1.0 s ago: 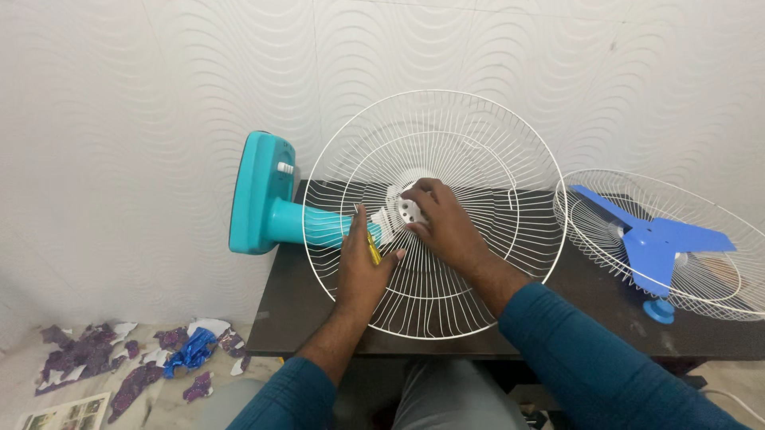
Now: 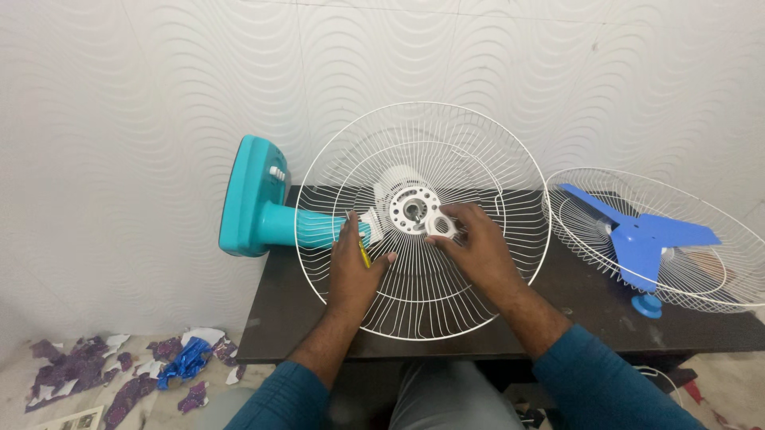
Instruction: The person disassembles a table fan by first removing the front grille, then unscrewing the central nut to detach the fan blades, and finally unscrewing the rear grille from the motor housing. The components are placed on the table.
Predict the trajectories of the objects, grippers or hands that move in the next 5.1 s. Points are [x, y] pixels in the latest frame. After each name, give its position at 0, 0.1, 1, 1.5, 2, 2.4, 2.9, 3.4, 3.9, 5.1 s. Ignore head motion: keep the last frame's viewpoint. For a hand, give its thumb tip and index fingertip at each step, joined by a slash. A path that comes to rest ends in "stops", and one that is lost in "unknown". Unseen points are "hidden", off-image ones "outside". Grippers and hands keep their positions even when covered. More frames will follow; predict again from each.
white plastic ring nut: [441, 225] [462, 225] [601, 298] [601, 301] stops
white wire rear fan grille: [415, 210] [416, 210] [416, 207] [415, 209] [413, 213] [411, 215] [411, 216] [416, 215] [420, 211] [644, 211]
yellow-handled screwdriver: [365, 252] [363, 253] [363, 251] [361, 254] [357, 250] [274, 223] [260, 235] [247, 246] [235, 257] hidden
left hand: [395, 259]/[350, 212] [396, 258]/[351, 210] [393, 257]/[350, 212] [391, 258]/[348, 214] [368, 253]/[349, 212] [290, 226]/[280, 188] [244, 229]/[227, 225] [254, 231]/[237, 220] [254, 233]/[233, 221] [256, 235]/[230, 220]
right hand: [426, 241]/[439, 210] [447, 244]/[462, 211] [585, 300]/[604, 289] [556, 301]/[595, 265] [490, 277]/[478, 275] [490, 282]/[479, 279] [493, 284]/[478, 281] [509, 284]/[487, 285] [512, 283]/[487, 282] [699, 252]/[679, 261]

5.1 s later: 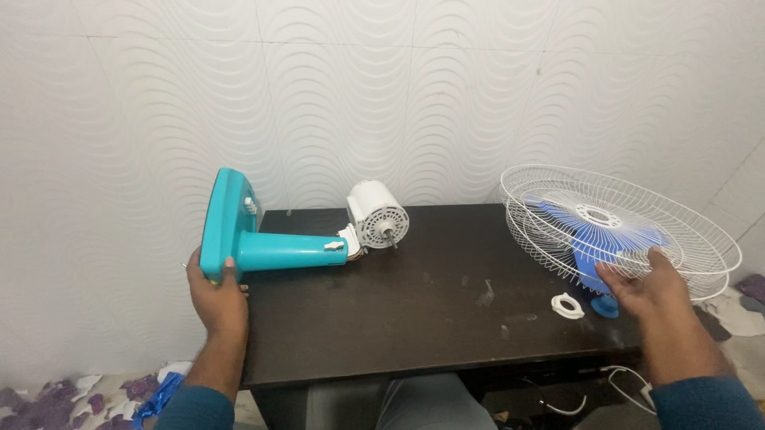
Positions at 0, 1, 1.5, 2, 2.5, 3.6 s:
white wire rear fan grille: [600, 216] [607, 224] [601, 229] [591, 231] stops
right hand: [652, 252]/[638, 261] [656, 264]/[647, 278] [643, 267]/[644, 300] [632, 285]/[669, 293] [439, 303]/[454, 273] [419, 301]/[430, 284]

